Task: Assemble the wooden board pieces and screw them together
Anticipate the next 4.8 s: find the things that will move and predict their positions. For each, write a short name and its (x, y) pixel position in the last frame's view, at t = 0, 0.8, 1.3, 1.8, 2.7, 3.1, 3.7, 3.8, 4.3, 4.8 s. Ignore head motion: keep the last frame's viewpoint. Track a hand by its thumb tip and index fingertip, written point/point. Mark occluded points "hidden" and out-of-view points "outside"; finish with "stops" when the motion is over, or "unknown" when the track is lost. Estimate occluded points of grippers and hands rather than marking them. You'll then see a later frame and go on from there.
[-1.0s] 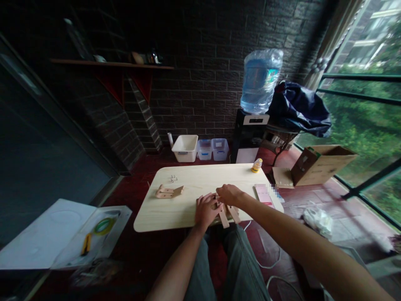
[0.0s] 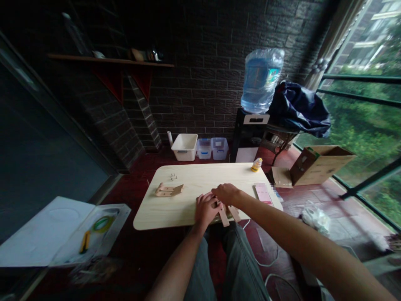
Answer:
yellow and black screwdriver: hidden hidden hidden hidden hidden hidden hidden (220, 194) (249, 200) (253, 218)

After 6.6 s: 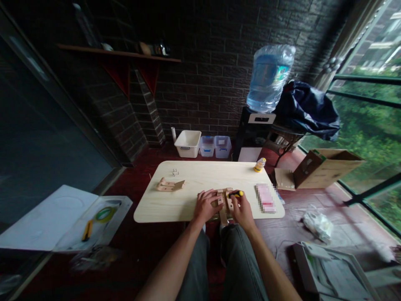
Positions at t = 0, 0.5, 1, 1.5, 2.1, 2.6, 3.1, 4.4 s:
yellow and black screwdriver: (237, 194) (230, 191) (229, 192) (227, 193) (219, 193) (219, 193) hidden hidden
right hand: (232, 198)/(232, 196) (225, 194)/(225, 194) (225, 196)/(225, 196) (224, 197)/(223, 196) (218, 198)/(215, 192) (219, 198)/(215, 191) (221, 196)/(220, 193) (220, 194)/(221, 190)

